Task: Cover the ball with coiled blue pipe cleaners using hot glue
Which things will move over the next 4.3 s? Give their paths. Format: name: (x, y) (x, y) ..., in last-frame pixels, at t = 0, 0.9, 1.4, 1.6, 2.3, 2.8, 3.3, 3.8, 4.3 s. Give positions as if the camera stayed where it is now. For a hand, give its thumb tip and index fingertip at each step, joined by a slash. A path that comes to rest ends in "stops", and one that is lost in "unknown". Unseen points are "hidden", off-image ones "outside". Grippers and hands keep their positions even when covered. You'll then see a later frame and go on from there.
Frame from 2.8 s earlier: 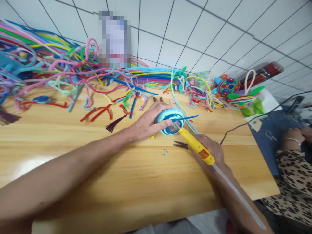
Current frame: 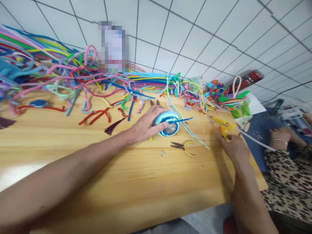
right hand: (216, 135)/(223, 139) (183, 127)/(178, 124) (181, 128)/(176, 126) (181, 129)/(175, 127) (181, 131)/(173, 126) stops

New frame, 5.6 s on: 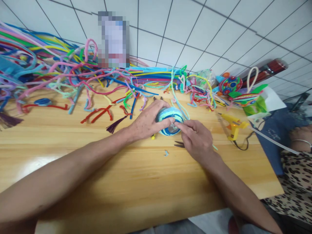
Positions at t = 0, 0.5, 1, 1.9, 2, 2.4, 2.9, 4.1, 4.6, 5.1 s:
left hand: (173, 119)/(170, 111) (173, 118)/(170, 111) (173, 117)/(171, 111) (169, 122)/(174, 110) (169, 122)/(174, 109) (168, 123)/(176, 109) (169, 125)/(176, 107) (172, 128)/(172, 109) (170, 126)/(174, 112) (170, 123)/(173, 110)
right hand: (185, 129)/(173, 123) (184, 129)/(175, 124) (184, 130)/(174, 123) (185, 130)/(173, 122) (184, 130)/(173, 122) (185, 129)/(175, 122) (185, 129)/(174, 124) (173, 134)/(177, 123) (178, 133)/(179, 125) (179, 131)/(179, 124)

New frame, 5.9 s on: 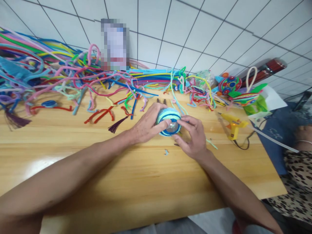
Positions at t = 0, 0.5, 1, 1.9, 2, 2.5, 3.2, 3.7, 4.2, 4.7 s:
right hand: (174, 134)/(176, 121) (183, 130)/(177, 124) (171, 133)/(176, 121) (177, 131)/(177, 120) (177, 131)/(177, 120) (179, 131)/(175, 121) (178, 131)/(175, 123) (180, 132)/(174, 124) (181, 131)/(174, 123) (182, 131)/(175, 124)

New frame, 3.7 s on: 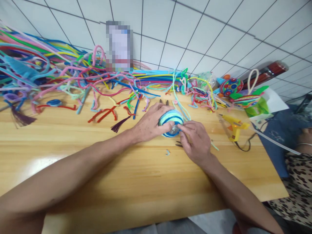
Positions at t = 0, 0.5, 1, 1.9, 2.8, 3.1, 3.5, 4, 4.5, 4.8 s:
left hand: (172, 123)/(175, 111) (173, 121)/(176, 111) (173, 127)/(175, 110) (171, 128)/(175, 110) (172, 128)/(175, 111) (173, 131)/(175, 110) (172, 131)/(175, 109) (172, 132)/(175, 109) (172, 132)/(176, 109) (173, 128)/(175, 111)
right hand: (182, 133)/(176, 125) (183, 132)/(177, 124) (184, 131)/(177, 124) (185, 131)/(178, 124) (175, 132)/(178, 124) (175, 133)/(178, 124) (175, 132)/(178, 124) (182, 130)/(178, 124) stops

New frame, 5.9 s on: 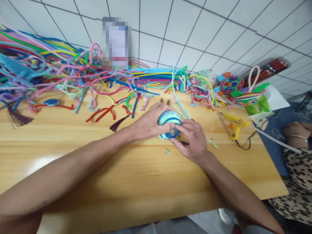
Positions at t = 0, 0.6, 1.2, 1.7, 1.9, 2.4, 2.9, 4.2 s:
left hand: (173, 125)/(173, 115) (171, 124)/(176, 110) (174, 129)/(176, 115) (173, 136)/(178, 115) (173, 134)/(177, 115) (173, 134)/(177, 115) (173, 133)/(177, 115) (174, 126)/(175, 113)
right hand: (172, 137)/(175, 126) (174, 136)/(179, 125) (180, 133)/(180, 125) (181, 128)/(183, 130) (181, 129)/(183, 130) (183, 127)/(183, 129) (182, 127)/(184, 133) (180, 131)/(177, 128)

